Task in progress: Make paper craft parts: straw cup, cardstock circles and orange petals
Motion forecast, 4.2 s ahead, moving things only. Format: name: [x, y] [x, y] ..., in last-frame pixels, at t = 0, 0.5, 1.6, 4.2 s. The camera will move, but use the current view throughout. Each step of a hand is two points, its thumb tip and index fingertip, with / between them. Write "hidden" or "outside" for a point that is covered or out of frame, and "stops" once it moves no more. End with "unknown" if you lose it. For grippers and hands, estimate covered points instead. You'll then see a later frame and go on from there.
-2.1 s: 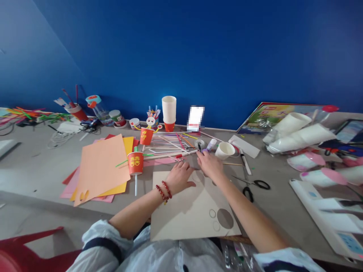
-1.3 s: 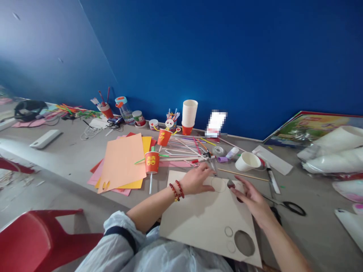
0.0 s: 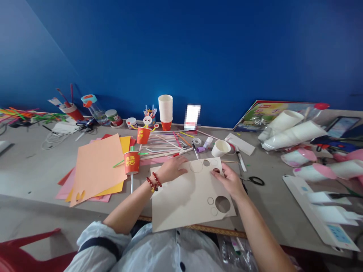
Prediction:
white cardstock sheet with circle holes: [192, 193] [191, 188] [187, 184] [187, 182]
left hand: [187, 170]/[189, 163] [183, 163]/[182, 162] [165, 172]/[163, 165] [87, 110]/[89, 112]
right hand: [211, 170]/[211, 165] [220, 173]/[216, 166] [213, 184]/[208, 171] [211, 181]/[209, 178]

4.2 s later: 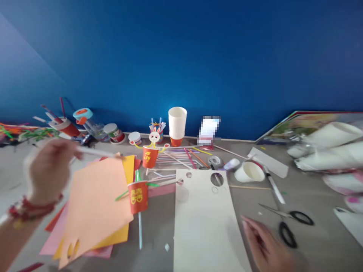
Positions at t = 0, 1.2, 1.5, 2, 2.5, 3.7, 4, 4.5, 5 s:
white cardstock sheet with circle holes: [206, 223] [206, 223] [206, 223] [206, 223] [206, 223] [206, 223] [206, 223] [208, 218] [215, 231]
white marker with orange ends: [98, 153] [268, 231] [292, 235] outside [230, 235] hidden hidden hidden hidden
left hand: [74, 141]/[76, 142] [219, 262]/[229, 244] [218, 260]/[227, 243] [217, 258]/[226, 242] [221, 260]/[226, 242] [221, 260]/[228, 243] [222, 263]/[229, 242] [225, 265]/[230, 244] [194, 206]/[184, 183]
right hand: [246, 228]/[241, 220] [264, 245]/[250, 240] [280, 247]/[263, 238] [326, 228]/[310, 215] [236, 245]/[230, 250] outside/[355, 187] [239, 225]/[233, 215] [231, 203]/[227, 194] [247, 217]/[239, 204]

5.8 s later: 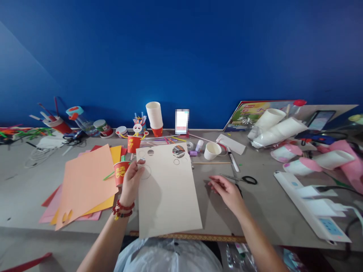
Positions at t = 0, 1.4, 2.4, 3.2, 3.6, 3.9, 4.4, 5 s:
white cardstock sheet with circle holes: hidden [175, 203] [160, 189] [176, 186] [176, 177] [174, 167] [187, 163] [178, 168]
black-handled scissors: [238, 181] [238, 181] [241, 182] [235, 184] [231, 185] [227, 171] [257, 154] [206, 186]
right hand: [211, 181]/[208, 179] [198, 179]/[196, 167] [248, 174]/[247, 172] unknown

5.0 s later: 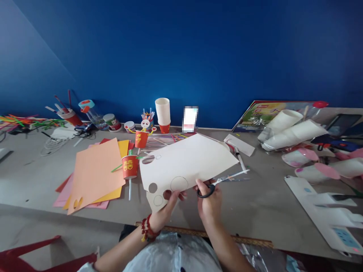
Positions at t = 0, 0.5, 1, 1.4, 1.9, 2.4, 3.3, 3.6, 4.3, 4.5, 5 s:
white cardstock sheet with circle holes: [184, 165] [197, 160] [175, 145] [164, 145] [165, 146] [165, 147] [164, 147] [165, 147] [164, 147] [165, 147] [168, 148]
black-handled scissors: [216, 184] [230, 196] [211, 193] [191, 202] [191, 197] stops
left hand: [179, 192]/[183, 196] [178, 187]/[180, 191] [168, 181]/[172, 190] [166, 179]/[172, 186] [168, 182]/[173, 188] [168, 182]/[174, 189] [168, 183]/[175, 189] [168, 183]/[175, 189] [169, 183]/[176, 188] [169, 183]/[176, 189] [172, 183]/[178, 190]
right hand: [198, 178]/[205, 182] [209, 188]/[217, 195] [200, 196]/[202, 192] [185, 207]/[185, 210] [185, 200]/[186, 207] [184, 200]/[186, 206] [184, 199]/[185, 207] [184, 199]/[185, 207] stops

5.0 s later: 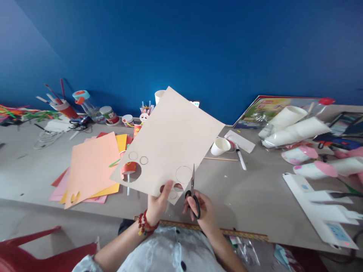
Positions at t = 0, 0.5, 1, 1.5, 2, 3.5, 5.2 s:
white cardstock sheet with circle holes: [168, 144] [172, 147] [169, 145] [169, 145] [169, 145] [171, 144] [181, 175]
black-handled scissors: [193, 193] [195, 196] [193, 195] [194, 195] [194, 195] [196, 197] [201, 223]
left hand: [172, 180]/[178, 187] [173, 182]/[180, 189] [172, 181]/[178, 188] [171, 181]/[178, 189] [171, 182]/[177, 188] [167, 180]/[171, 187] [174, 199]/[176, 215]
right hand: [187, 195]/[187, 204] [189, 197]/[189, 206] [188, 197]/[188, 206] [188, 197]/[189, 207] [188, 198]/[189, 208] [190, 201]/[197, 210] [194, 228]/[203, 239]

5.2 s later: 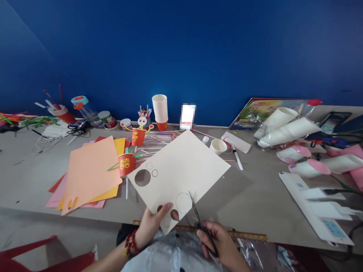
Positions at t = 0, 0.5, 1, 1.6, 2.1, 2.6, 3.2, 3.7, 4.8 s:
white cardstock sheet with circle holes: [179, 177] [179, 170] [179, 165] [180, 162] [181, 161] [182, 162] [192, 175] [190, 174] [186, 168]
black-handled scissors: [200, 224] [202, 218] [201, 215] [202, 214] [203, 213] [204, 213] [208, 227] [206, 225] [200, 213]
left hand: [172, 201]/[175, 217] [174, 197]/[177, 211] [173, 194]/[177, 209] [173, 192]/[177, 207] [173, 191]/[176, 207] [172, 190]/[176, 205] [179, 200]/[181, 217] [177, 199]/[179, 216] [173, 191]/[174, 207]
right hand: [193, 229]/[203, 241] [194, 220]/[203, 233] [197, 217]/[204, 231] [198, 216]/[206, 230] [197, 215]/[208, 228] [197, 216]/[209, 228] [204, 230]/[212, 246] [200, 228]/[209, 243] [193, 215]/[204, 227]

